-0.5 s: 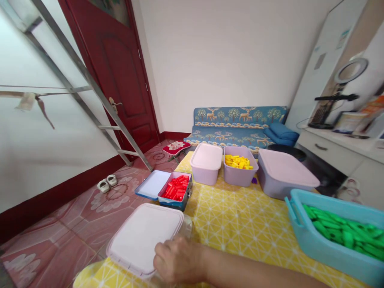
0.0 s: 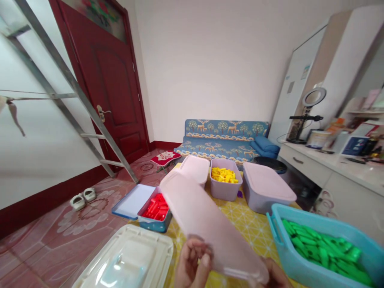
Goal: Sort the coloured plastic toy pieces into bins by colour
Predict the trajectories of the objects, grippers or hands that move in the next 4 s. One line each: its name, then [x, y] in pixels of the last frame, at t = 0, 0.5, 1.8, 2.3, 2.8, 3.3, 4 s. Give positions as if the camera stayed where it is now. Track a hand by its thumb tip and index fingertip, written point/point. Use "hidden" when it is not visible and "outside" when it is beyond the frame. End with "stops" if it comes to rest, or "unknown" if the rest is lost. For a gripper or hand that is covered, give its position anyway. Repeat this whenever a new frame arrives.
small pink lid: [193, 228] [250, 198] [224, 170] stops

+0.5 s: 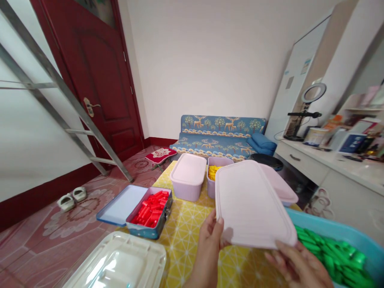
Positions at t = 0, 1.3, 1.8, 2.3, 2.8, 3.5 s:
small pink lid: [252, 204] [222, 169] stops
left hand: [222, 218]/[218, 209] [221, 186]/[210, 175] [223, 190]/[212, 176] [219, 191]/[211, 176] [215, 197]/[212, 178] [216, 197]/[213, 178]
right hand: [274, 243]/[278, 241] [233, 173]/[236, 171] [236, 170]/[235, 170] [223, 166]/[227, 164] [221, 164]/[227, 160] [219, 167]/[223, 162]

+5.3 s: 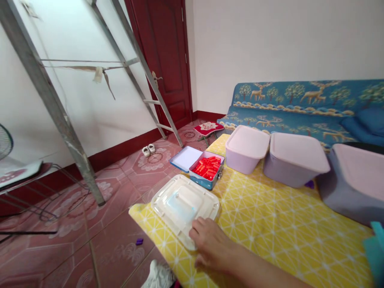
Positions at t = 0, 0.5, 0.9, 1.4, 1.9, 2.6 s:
clear lid with teal handle: [184, 206] [185, 218] outside outside outside [339, 260]
teal plastic bin: [376, 256] [376, 256] [376, 256] [376, 256] outside [319, 274]
right hand: [194, 268]/[193, 241] [206, 263]/[209, 265] unknown

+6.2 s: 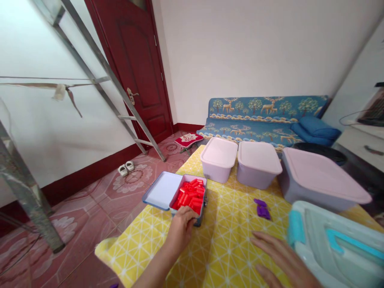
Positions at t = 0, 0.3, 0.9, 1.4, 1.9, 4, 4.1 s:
blue hinged tin box: [190, 198] [196, 217] [195, 216] [197, 210] [190, 200] [184, 191] [192, 199]
bunch of red toy pieces: [191, 195] [197, 208] stops
left hand: [194, 216]/[199, 219] [173, 263]/[178, 262] [139, 209]/[164, 198] [207, 243]/[214, 231] [198, 222]/[204, 215] [192, 199]/[199, 193] [190, 194]/[197, 186]
right hand: [264, 265]/[254, 240] [221, 256]/[224, 228] [248, 218]/[230, 212] [243, 223]/[226, 216] [239, 230]/[223, 225] [294, 282]/[282, 258] [267, 271]/[257, 248]

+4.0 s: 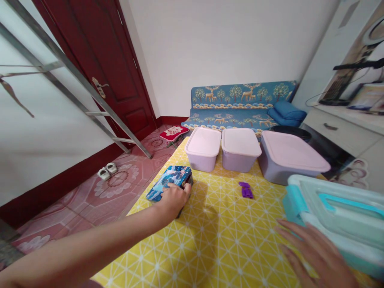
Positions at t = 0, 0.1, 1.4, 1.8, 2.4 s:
blue hinged tin box: [170, 186] [179, 194] [232, 212] [233, 204] [234, 193]
left hand: [178, 194]/[186, 187] [175, 190]/[182, 179] [187, 191]/[194, 186] [199, 192]/[211, 187] [179, 194]/[189, 189]
right hand: [274, 251]/[264, 234] [252, 247]/[241, 230] [254, 218]/[242, 204] unknown

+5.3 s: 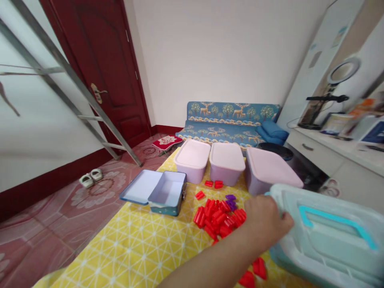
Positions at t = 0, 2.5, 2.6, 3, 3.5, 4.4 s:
clear lid with teal handle: [330, 232] [142, 231] stops
teal plastic bin: [306, 268] hidden hidden hidden [354, 276] [293, 223]

